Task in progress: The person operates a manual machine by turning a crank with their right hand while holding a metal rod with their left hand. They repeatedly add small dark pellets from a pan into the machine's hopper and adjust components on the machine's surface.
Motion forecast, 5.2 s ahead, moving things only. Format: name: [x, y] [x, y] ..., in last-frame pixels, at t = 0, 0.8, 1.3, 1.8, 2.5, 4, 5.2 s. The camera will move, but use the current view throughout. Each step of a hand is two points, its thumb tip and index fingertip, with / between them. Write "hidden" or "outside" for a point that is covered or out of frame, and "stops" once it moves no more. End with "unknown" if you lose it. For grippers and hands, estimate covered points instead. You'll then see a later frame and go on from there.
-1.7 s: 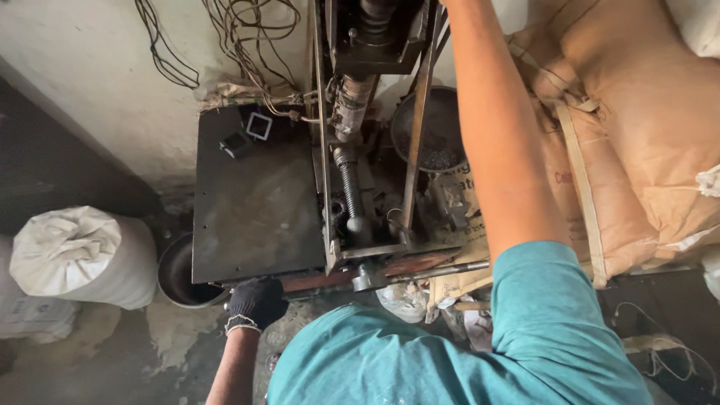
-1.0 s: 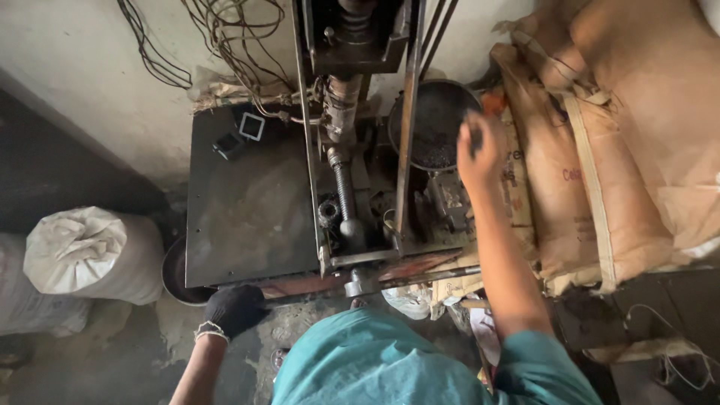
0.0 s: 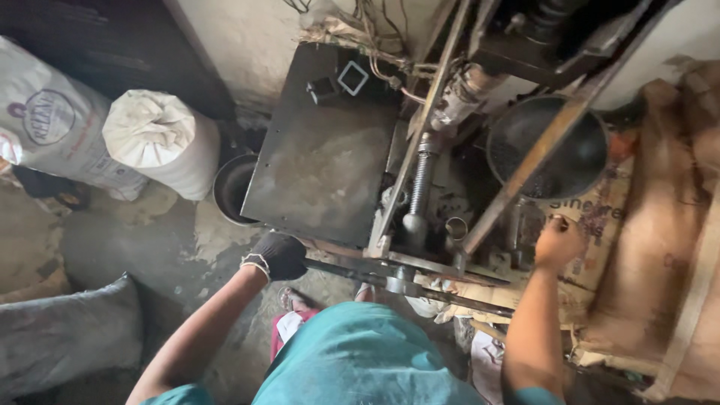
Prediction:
long steel crank rod: [396, 283] [408, 280] [417, 278] [419, 288] [416, 282] [467, 298] [462, 297]
left hand: [300, 266]/[295, 262] [302, 262]/[300, 258] [307, 266]/[302, 258] [308, 268]/[302, 263] [307, 269]/[301, 261] [302, 215]/[307, 209] [369, 183]/[371, 167]
right hand: [558, 218]/[557, 216] [557, 216]/[559, 217] [546, 220]/[560, 223] [568, 282]/[569, 279] [573, 305]/[549, 316] [341, 269]/[348, 261] [507, 190]/[511, 186]

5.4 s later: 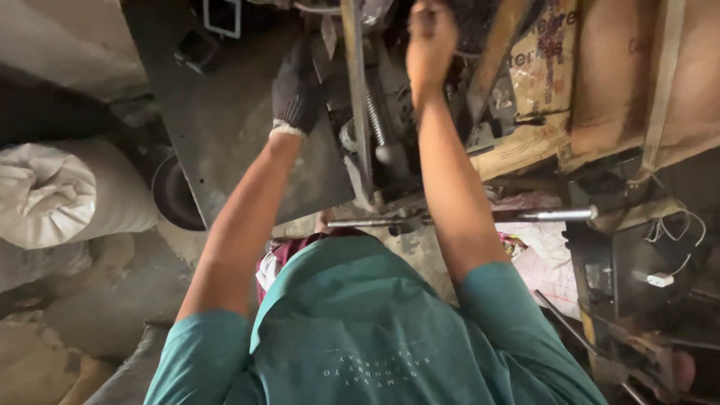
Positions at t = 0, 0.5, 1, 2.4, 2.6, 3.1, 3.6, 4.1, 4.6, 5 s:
metal mold block with pins: [330, 34] [332, 45] [264, 114] [247, 151] [247, 151] [240, 153] [233, 156] [246, 133] [280, 162] [306, 189]
left hand: [334, 72]/[310, 35] [343, 39]/[314, 16] [273, 128]/[233, 88] [289, 206]/[273, 175] [294, 178]/[305, 147] [344, 67]/[341, 68] [231, 147]/[222, 127] [269, 165]/[219, 103] [235, 168]/[262, 117] [319, 209]/[339, 162]
right hand: [419, 5]/[417, 7] [381, 50]/[379, 40] [368, 209]/[366, 204] [397, 193]/[408, 173] [408, 174]/[418, 161] [407, 173]/[412, 168] stops

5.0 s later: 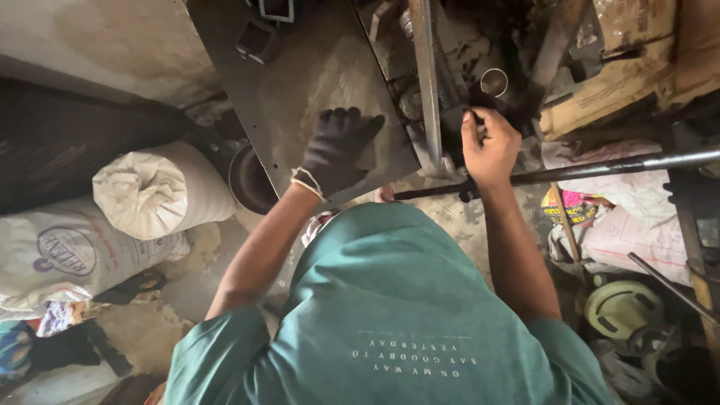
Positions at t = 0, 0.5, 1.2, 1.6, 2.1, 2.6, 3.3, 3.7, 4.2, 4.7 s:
metal mold block with pins: [358, 146] [362, 145] [363, 146] [354, 146] [302, 145] [305, 150] stops
left hand: [373, 165]/[388, 111] [373, 164]/[383, 120] [374, 163]/[378, 122] [366, 159]/[352, 132] [308, 179]/[284, 117] [322, 175]/[301, 112] [322, 156]/[301, 111] [324, 173]/[304, 112] [326, 175]/[302, 112] [330, 177]/[309, 115]
right hand: [466, 113]/[470, 113] [467, 110]/[472, 107] [465, 106]/[470, 103] [479, 122]/[480, 114] [343, 142]/[344, 136] [326, 136]/[321, 145] [328, 136]/[320, 143] [362, 134]/[355, 146] [346, 143]/[348, 147] outside

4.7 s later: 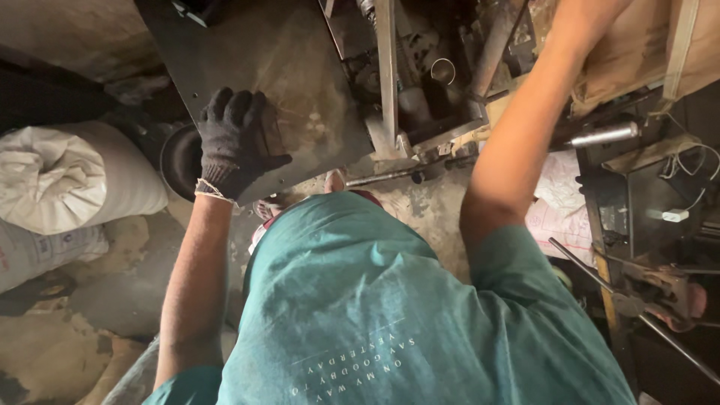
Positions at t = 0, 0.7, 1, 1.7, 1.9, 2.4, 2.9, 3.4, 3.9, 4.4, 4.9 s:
metal mold block with pins: [263, 135] [261, 129] [264, 129] [258, 134] [247, 137] [255, 133] [248, 131] [250, 128] [248, 124] [241, 127] [263, 121]
small flat metal mold insert: outside outside outside outside outside outside outside outside [291, 64] [284, 112] [279, 135]
black square plastic frame: hidden [280, 146] [284, 143] [309, 104] [310, 92] [283, 23] hidden hidden hidden hidden hidden
left hand: [285, 164]/[263, 96] [288, 152]/[260, 100] [286, 156]/[257, 95] [286, 164]/[253, 96] [250, 158]/[186, 100] [267, 183]/[222, 131] [264, 178]/[224, 127] [248, 158]/[224, 126] [238, 146]/[218, 122] [223, 130]/[210, 115] [249, 111]/[246, 97]
right hand: outside/[585, 8] [274, 130]/[272, 138] [280, 128]/[279, 136] [334, 109]/[321, 108] [333, 91]/[323, 99] [281, 30]/[280, 32] [236, 29]/[230, 17] outside [303, 89]/[325, 97] [301, 133]/[300, 107] [311, 147]/[294, 128]

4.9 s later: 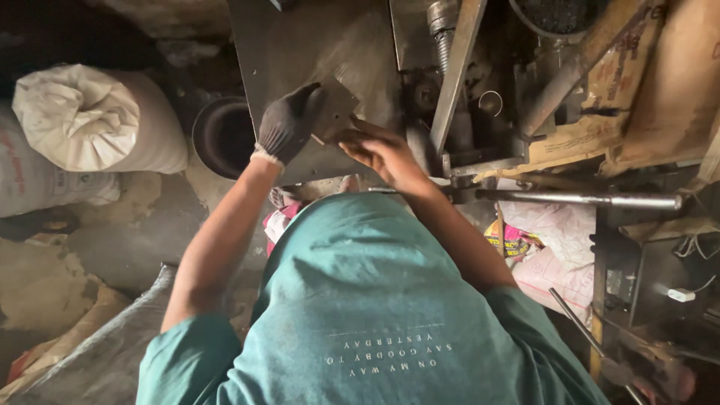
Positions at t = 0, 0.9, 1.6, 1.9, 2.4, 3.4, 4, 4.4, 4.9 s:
long steel crank rod: [526, 196] [526, 196] [526, 196] [526, 196] [526, 196] [488, 194] [477, 184] [468, 187] [431, 176]
metal mold block with pins: [330, 109] [388, 28] outside [404, 25] [404, 28] outside outside outside hidden
left hand: [319, 97]/[317, 86] [394, 50]/[357, 18] [393, 17]/outside [409, 6]/[394, 7] [413, 12]/[406, 3] [313, 161]/[308, 144] [381, 212]/[371, 194] [364, 222]/[343, 222] [334, 202]/[313, 190]
right hand: [366, 142]/[353, 123] [470, 126]/[474, 125] [469, 131]/[472, 132] [471, 130]/[472, 136] [468, 125]/[470, 131] [422, 202]/[415, 199] [617, 149]/[610, 149] [611, 148]/[604, 145] [569, 141]/[561, 141]

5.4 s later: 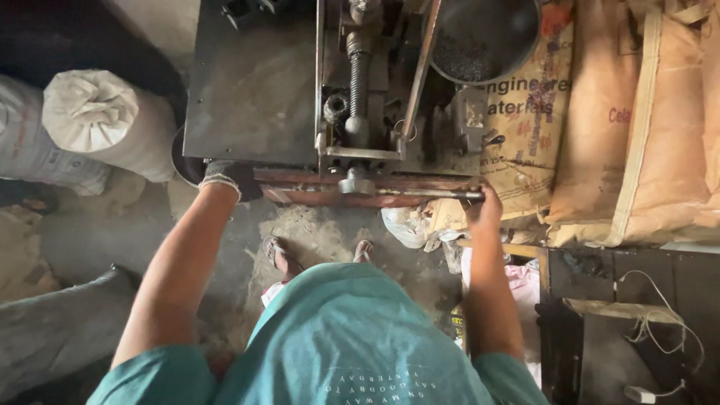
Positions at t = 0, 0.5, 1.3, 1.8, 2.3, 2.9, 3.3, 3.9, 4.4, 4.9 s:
long steel crank rod: [354, 187] [338, 194] [341, 198] [346, 199] stops
left hand: [258, 189]/[250, 172] [250, 190]/[242, 187] [256, 201]/[247, 193] [260, 202]/[247, 195] [261, 199]/[250, 195] stops
right hand: [483, 184]/[480, 183] [471, 118]/[477, 109] [471, 91]/[476, 86] [469, 88]/[473, 88] [468, 89]/[474, 86] [469, 88]/[474, 81] [470, 86]/[474, 81] [471, 83]/[470, 86] [471, 85]/[473, 86] [472, 84]/[475, 89]

